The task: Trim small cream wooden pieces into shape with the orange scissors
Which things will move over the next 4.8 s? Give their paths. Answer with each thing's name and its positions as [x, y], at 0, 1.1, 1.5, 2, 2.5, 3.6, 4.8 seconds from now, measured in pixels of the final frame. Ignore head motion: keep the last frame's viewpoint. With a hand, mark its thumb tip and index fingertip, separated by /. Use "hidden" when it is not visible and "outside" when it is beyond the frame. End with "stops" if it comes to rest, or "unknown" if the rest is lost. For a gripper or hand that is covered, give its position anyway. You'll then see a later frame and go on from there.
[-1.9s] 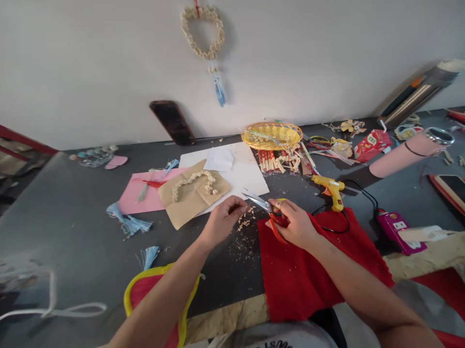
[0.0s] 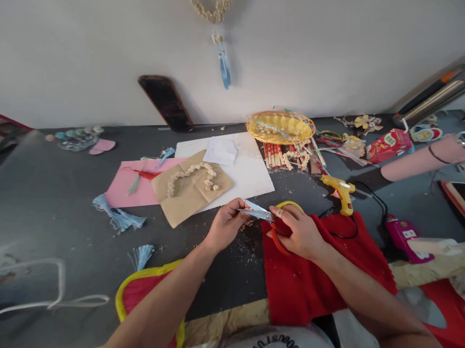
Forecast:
orange and yellow scissors: [272, 218] [271, 220] [276, 214] [280, 208] stops
right hand: [271, 231]/[269, 208] [272, 230]/[267, 209] [274, 226]/[273, 203] [278, 220]/[278, 198] [278, 219]/[278, 199] [277, 221]/[276, 202] [277, 221]/[275, 202]

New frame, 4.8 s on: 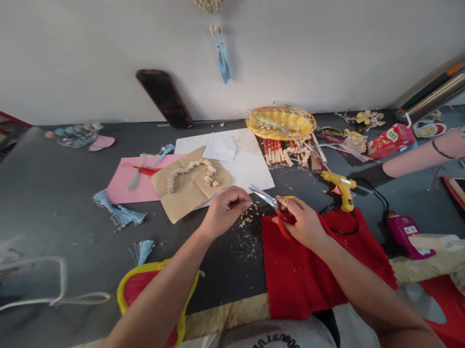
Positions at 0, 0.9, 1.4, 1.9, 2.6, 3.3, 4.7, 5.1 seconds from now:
orange and yellow scissors: [278, 206] [276, 209] [276, 207] [274, 211] [275, 210] [274, 212] [275, 214] [293, 190]
left hand: [251, 202]/[250, 205] [248, 212]/[254, 216] [248, 208]/[253, 212] [252, 202]/[249, 201] [251, 202]/[250, 201] [256, 206]/[255, 208] [256, 207]/[256, 209] [251, 202]/[248, 201]
right hand: [276, 217]/[274, 197] [277, 217]/[272, 201] [276, 217]/[273, 199] [272, 223]/[271, 201] [273, 223]/[272, 201] [273, 224]/[270, 203] [274, 223]/[269, 205] [294, 201]/[297, 181]

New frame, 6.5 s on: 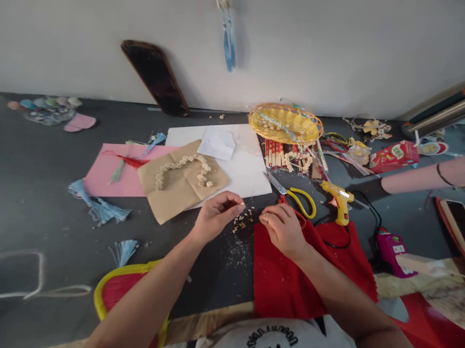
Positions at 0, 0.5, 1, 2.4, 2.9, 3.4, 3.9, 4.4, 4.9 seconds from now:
orange and yellow scissors: [287, 194] [287, 194] [287, 194] [287, 195] [292, 191] [260, 218] [261, 219] [267, 212] [268, 211]
small cream wooden piece: [243, 204] [246, 210] [237, 206] [245, 223] [239, 219] [231, 221] [233, 220] [237, 214] [234, 214]
left hand: [246, 207]/[242, 206] [247, 212]/[245, 211] [240, 206]/[239, 206] [246, 225]/[245, 222] [240, 220]/[237, 218] [237, 223]/[232, 219] [237, 223]/[234, 219] [237, 218]/[238, 211] [233, 217]/[231, 214]
right hand: [263, 219]/[259, 221] [260, 226]/[257, 229] [246, 225]/[243, 222] [285, 203]/[287, 191] [293, 206]/[294, 190] [257, 236]/[257, 209] [257, 236]/[257, 211] [262, 227]/[265, 203] [262, 226]/[265, 202]

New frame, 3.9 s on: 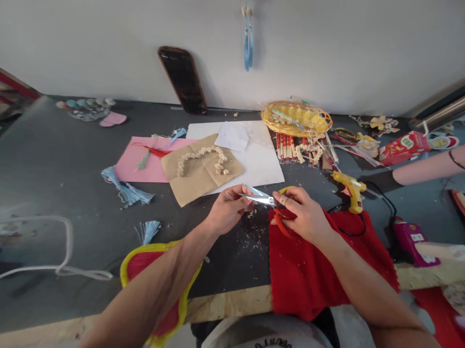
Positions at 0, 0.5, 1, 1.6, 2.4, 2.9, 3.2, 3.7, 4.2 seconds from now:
orange and yellow scissors: [275, 203] [280, 196] [281, 195] [274, 203] stops
right hand: [272, 218]/[272, 194] [276, 209]/[279, 186] [277, 209]/[280, 185] [271, 216]/[273, 190] stops

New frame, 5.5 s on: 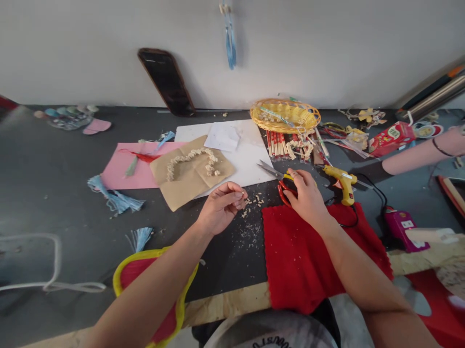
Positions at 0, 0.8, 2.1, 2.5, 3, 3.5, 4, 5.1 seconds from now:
orange and yellow scissors: [282, 178] [286, 178] [276, 165] [282, 167] stops
left hand: [243, 195]/[240, 193] [240, 187]/[236, 186] [242, 192]/[238, 191] [245, 193]/[243, 189] [244, 193]/[241, 189] [247, 193]/[244, 190] [245, 193]/[243, 189] [253, 211]/[261, 212]
right hand: [288, 189]/[287, 170] [268, 201]/[257, 196] [285, 180]/[283, 169] [371, 202]/[364, 193] [341, 198]/[348, 187] [348, 209]/[348, 196] [345, 206]/[345, 196] [290, 179]/[292, 160]

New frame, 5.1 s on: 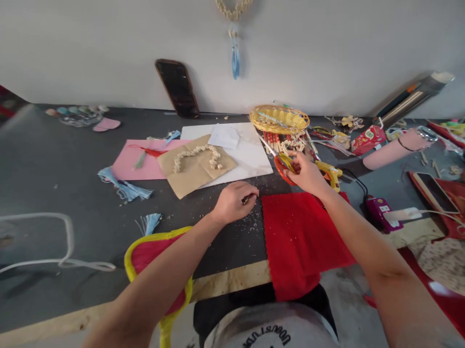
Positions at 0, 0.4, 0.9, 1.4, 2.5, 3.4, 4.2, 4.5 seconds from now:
orange and yellow scissors: [280, 159] [300, 183] [303, 183] [311, 176] [315, 175] [273, 187] [270, 196] [271, 196]
small cream wooden stick: hidden hidden hidden hidden [289, 132] [252, 179] [256, 194] [256, 194]
left hand: [252, 198]/[260, 198] [242, 187]/[253, 185] [259, 203]/[262, 197] [262, 156]/[266, 148] [287, 135]/[287, 141] [251, 182]/[251, 183] [260, 191]/[256, 196] [259, 193]/[257, 196]
right hand: [285, 171]/[286, 155] [287, 195]/[297, 170] [289, 196]/[298, 172] [297, 188]/[304, 169] [303, 184]/[307, 167] [268, 203]/[269, 178] [267, 211]/[266, 185] [268, 213]/[266, 186]

